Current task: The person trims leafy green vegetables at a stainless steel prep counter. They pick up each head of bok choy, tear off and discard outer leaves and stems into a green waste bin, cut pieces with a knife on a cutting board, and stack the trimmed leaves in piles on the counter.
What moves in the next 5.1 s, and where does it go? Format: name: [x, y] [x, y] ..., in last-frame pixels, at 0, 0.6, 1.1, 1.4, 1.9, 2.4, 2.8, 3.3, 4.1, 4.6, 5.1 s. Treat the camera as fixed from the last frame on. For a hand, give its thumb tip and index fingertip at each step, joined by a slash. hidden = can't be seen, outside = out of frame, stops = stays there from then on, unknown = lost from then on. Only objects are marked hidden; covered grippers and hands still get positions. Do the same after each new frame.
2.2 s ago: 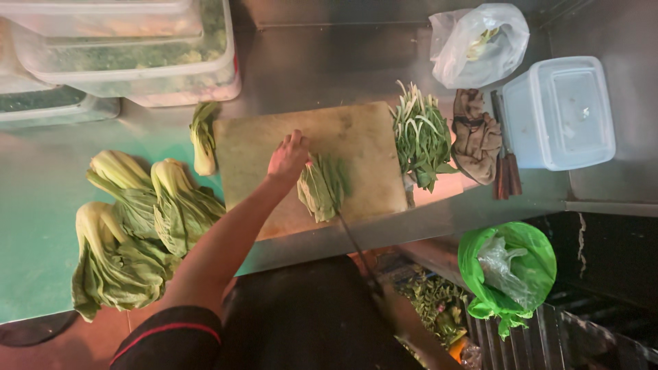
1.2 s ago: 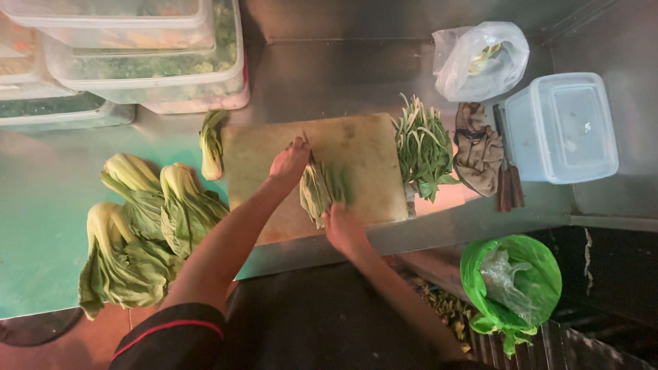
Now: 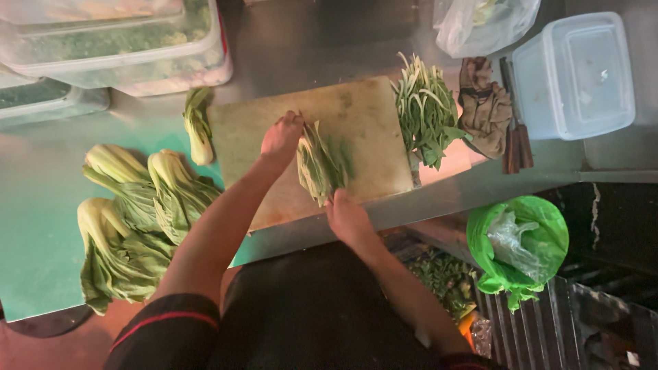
kitchen knife: [321, 164] [317, 163] [360, 210] [318, 154] [315, 156] [351, 242] [326, 171] [316, 159] [369, 240] [319, 160] [315, 158]
right hand: [327, 203]/[338, 201] [321, 198]/[332, 196] [364, 259]/[370, 255] [326, 197]/[339, 195] [318, 192]/[332, 189] [370, 296]/[378, 291] [334, 204]/[345, 203] [320, 197]/[334, 194] [379, 292]/[387, 290] [327, 203]/[338, 202] [314, 197]/[328, 194]

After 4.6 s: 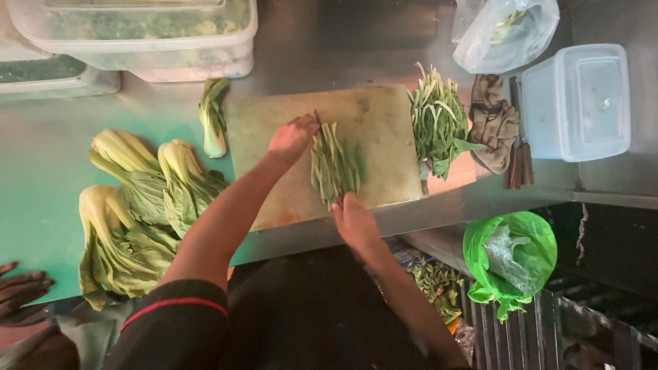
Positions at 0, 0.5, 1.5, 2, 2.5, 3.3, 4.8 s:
kitchen knife: [330, 161] [325, 159] [355, 187] [328, 162] [325, 176] [325, 193] [321, 189]
left hand: [311, 138]/[317, 130] [310, 136]/[317, 130] [311, 137]/[320, 126] [310, 139]/[318, 126] [308, 136]/[318, 126] [309, 198]/[317, 188] [304, 180]/[313, 172]
right hand: [334, 205]/[345, 205] [322, 198]/[336, 196] [350, 224]/[360, 220] [328, 206]/[341, 205] [323, 214]/[335, 212] [331, 237]/[343, 237] [324, 230]/[336, 227]

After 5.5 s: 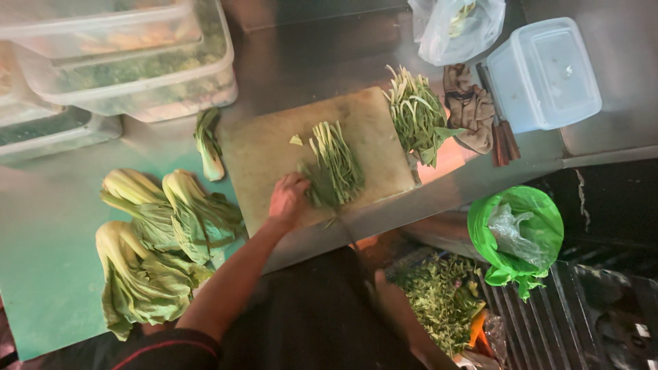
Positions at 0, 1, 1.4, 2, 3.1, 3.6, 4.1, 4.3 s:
kitchen knife: [350, 238] [328, 189] [331, 203] [343, 216] [350, 195] [398, 146] [357, 170] [395, 148]
bundle of bok choy strips: [337, 161] [337, 161] [337, 161] [337, 161] [338, 154] [398, 107] [403, 112] [403, 112]
left hand: [302, 193]/[309, 185] [300, 196]/[308, 182] [301, 192]/[305, 182] [305, 192]/[308, 181] [301, 145]/[302, 128] [300, 151]/[306, 147] [298, 151]/[300, 148] [298, 148]/[300, 143]
right hand: [366, 283]/[376, 282] [342, 230]/[352, 229] [342, 235]/[352, 228] [353, 240]/[363, 234] [357, 226]/[367, 214] [393, 176]/[403, 174] [367, 204]/[376, 204] [401, 189]/[408, 191]

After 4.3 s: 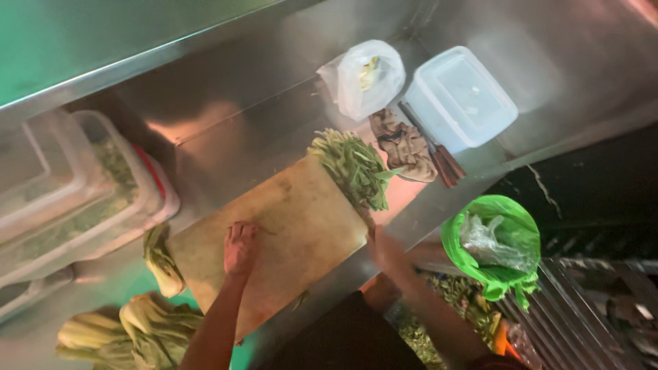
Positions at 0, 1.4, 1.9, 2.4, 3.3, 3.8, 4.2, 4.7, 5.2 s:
kitchen knife: [350, 198] [328, 221] [311, 208] [294, 195] [313, 205] [311, 236] [297, 248] [297, 250] [275, 233]
head of bok choy: [159, 329] [159, 329] [159, 329] [159, 329] [175, 312] [253, 270] stops
left hand: [254, 230]/[255, 225] [311, 206]/[300, 194] [248, 326]/[237, 328] [199, 319]/[186, 318] [176, 289]/[145, 299] [278, 250]/[264, 231] [278, 253]/[269, 236] [280, 254]/[269, 235] [284, 253]/[275, 236]
right hand: [366, 236]/[375, 235] [343, 231]/[343, 221] unknown

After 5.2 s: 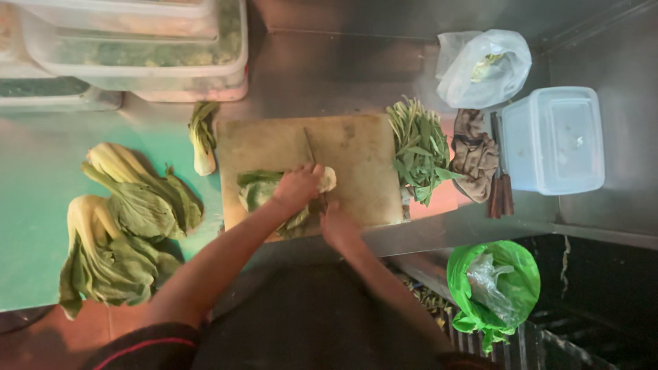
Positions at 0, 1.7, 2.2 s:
kitchen knife: [315, 171] [358, 161] [358, 161]
head of bok choy: [280, 195] [261, 211] [293, 205]
pale bok choy stem end: [328, 180] [476, 111] hidden
left hand: [315, 194]/[317, 174] [297, 207]/[287, 178] [305, 200]/[282, 168]
right hand: [321, 214]/[333, 209] [470, 106]/[479, 89] [339, 187]/[338, 173]

